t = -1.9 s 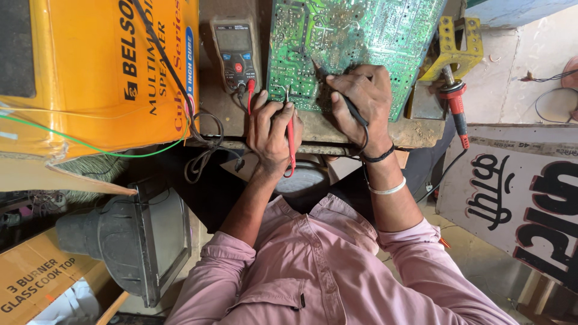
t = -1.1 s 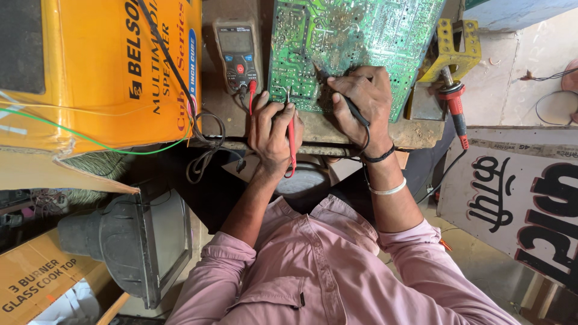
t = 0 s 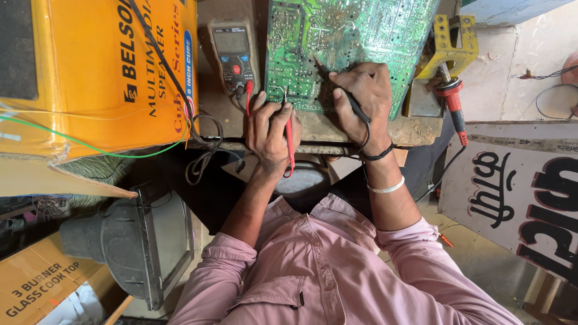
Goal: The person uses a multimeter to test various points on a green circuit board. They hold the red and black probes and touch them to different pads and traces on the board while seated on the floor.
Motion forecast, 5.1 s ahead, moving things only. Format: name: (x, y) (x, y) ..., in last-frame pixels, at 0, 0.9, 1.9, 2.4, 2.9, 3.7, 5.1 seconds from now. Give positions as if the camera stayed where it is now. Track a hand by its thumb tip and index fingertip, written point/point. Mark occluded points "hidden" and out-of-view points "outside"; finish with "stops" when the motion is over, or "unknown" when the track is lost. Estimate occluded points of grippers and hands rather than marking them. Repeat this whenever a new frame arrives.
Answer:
right hand: (330, 92)/(330, 82) (342, 90)/(341, 88) (341, 92)/(339, 89) (342, 94)/(340, 85) (343, 95)/(339, 86) (341, 93)/(339, 86) (337, 91)/(333, 83)

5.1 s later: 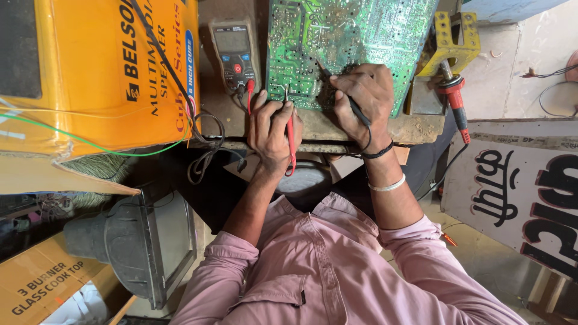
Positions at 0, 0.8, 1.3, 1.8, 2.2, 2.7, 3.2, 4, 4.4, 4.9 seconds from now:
black multimeter probe: (347, 96) (346, 97) (347, 97) (341, 94) (377, 82) (360, 97) (359, 107) stops
right hand: (339, 90)/(335, 81) (336, 90)/(332, 81) (334, 88)/(331, 81) (335, 91)/(333, 82) (379, 90)/(377, 56) (348, 84)/(353, 74) (339, 91)/(337, 84) (341, 98)/(338, 90) stops

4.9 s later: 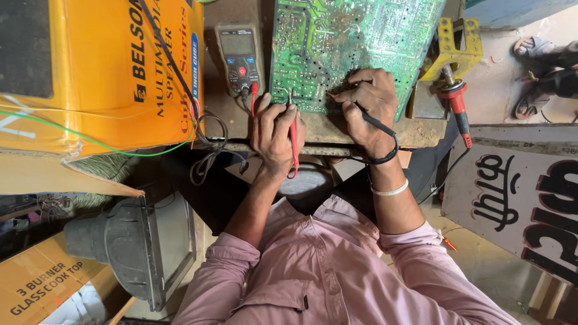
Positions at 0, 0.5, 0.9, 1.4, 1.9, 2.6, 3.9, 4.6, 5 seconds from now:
red multimeter probe: (294, 135) (293, 135) (300, 144) (304, 137) (298, 145) (291, 139) (292, 136) (289, 139) (286, 141)
black multimeter probe: (362, 113) (361, 114) (369, 119) (372, 116) (369, 120) (345, 103) (363, 113) (377, 92) (387, 90)
left hand: (295, 111)/(292, 107) (295, 111)/(291, 107) (302, 112)/(298, 111) (308, 112)/(304, 110) (301, 114)/(299, 111) (294, 114)/(290, 110) (294, 113)/(289, 108) (295, 116)/(287, 108) (290, 128)/(292, 93)
right hand: (344, 104)/(340, 95) (344, 104)/(340, 95) (350, 100)/(349, 106) (359, 106)/(354, 101) (352, 106)/(345, 102) (336, 99)/(342, 86) (345, 102)/(350, 98) (370, 90)/(379, 65) (382, 91)/(390, 62)

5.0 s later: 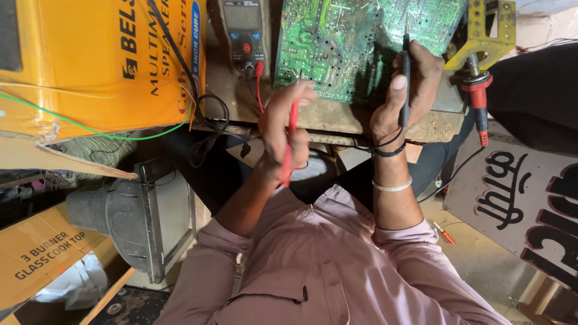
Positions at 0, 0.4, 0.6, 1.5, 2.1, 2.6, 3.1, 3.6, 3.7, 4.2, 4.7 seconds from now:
red multimeter probe: (292, 126) (298, 115) (297, 129) (305, 120) (307, 118) (306, 119) (302, 119) (300, 116) (298, 114) (302, 117) (303, 118)
black multimeter probe: (406, 77) (405, 77) (403, 81) (391, 97) (364, 113) (367, 115) (367, 112) (366, 114) (365, 106) (368, 114) (368, 114)
left hand: (297, 112)/(302, 73) (331, 73)/(340, 63) (324, 72)/(313, 85) (321, 78)/(312, 89) (327, 82)/(318, 92) (325, 81)/(314, 93) (324, 76)/(311, 92) (325, 68)/(312, 85) (325, 69)/(313, 84) (329, 74)/(315, 89) (328, 74)/(311, 91)
right hand: (402, 78)/(413, 46) (402, 77)/(411, 48) (399, 75)/(407, 47) (385, 97)/(392, 67) (358, 103)/(367, 79) (356, 103)/(366, 82) (356, 98)/(367, 79) (359, 93)/(370, 74) (356, 92)/(367, 73) (360, 98)/(369, 78) (359, 101)/(369, 81)

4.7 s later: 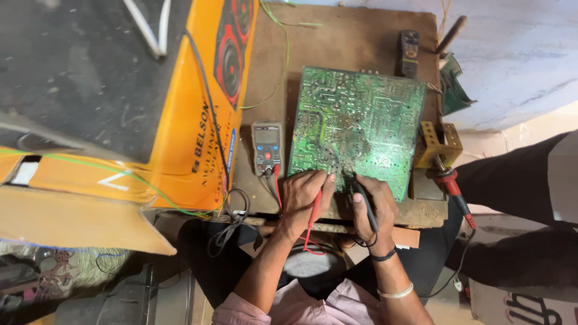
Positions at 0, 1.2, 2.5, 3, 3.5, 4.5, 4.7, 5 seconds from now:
red multimeter probe: (315, 207) (308, 190) (306, 184) (294, 204) (304, 157) (297, 162) stops
black multimeter probe: (365, 201) (376, 205) (370, 171) (369, 174) (364, 177) (376, 183) (376, 183) (384, 172)
grey digital multimeter: (267, 148) (267, 148) (267, 148) (267, 148) (253, 138) (247, 134) stops
left hand: (331, 174)/(320, 187) (303, 163)/(288, 142) (307, 159)/(292, 139) (310, 181)/(304, 151) (305, 132)/(294, 116) (304, 133)/(294, 123) stops
right hand: (357, 192)/(361, 178) (363, 194)/(364, 179) (357, 164)/(366, 163) (357, 166)/(365, 163) (353, 169)/(360, 166) (362, 167)/(366, 163) (364, 167)/(368, 163) (378, 161)/(389, 160)

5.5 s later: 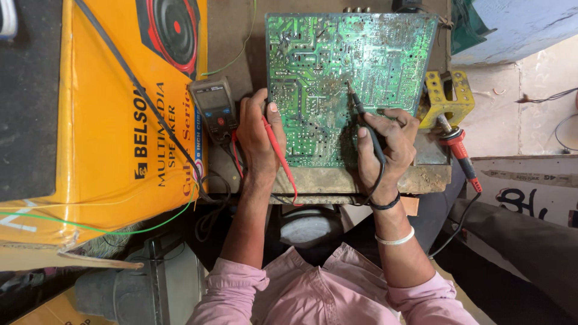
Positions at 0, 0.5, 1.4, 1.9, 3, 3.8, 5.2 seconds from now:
black multimeter probe: (368, 125) (367, 128) (367, 125) (370, 124) (341, 130) (323, 120) (327, 115)
right hand: (361, 128)/(368, 118) (363, 129)/(367, 118) (363, 129)/(368, 117) (364, 125)/(370, 115) (335, 138)/(343, 124) (328, 140)/(324, 117) (329, 137)/(321, 115)

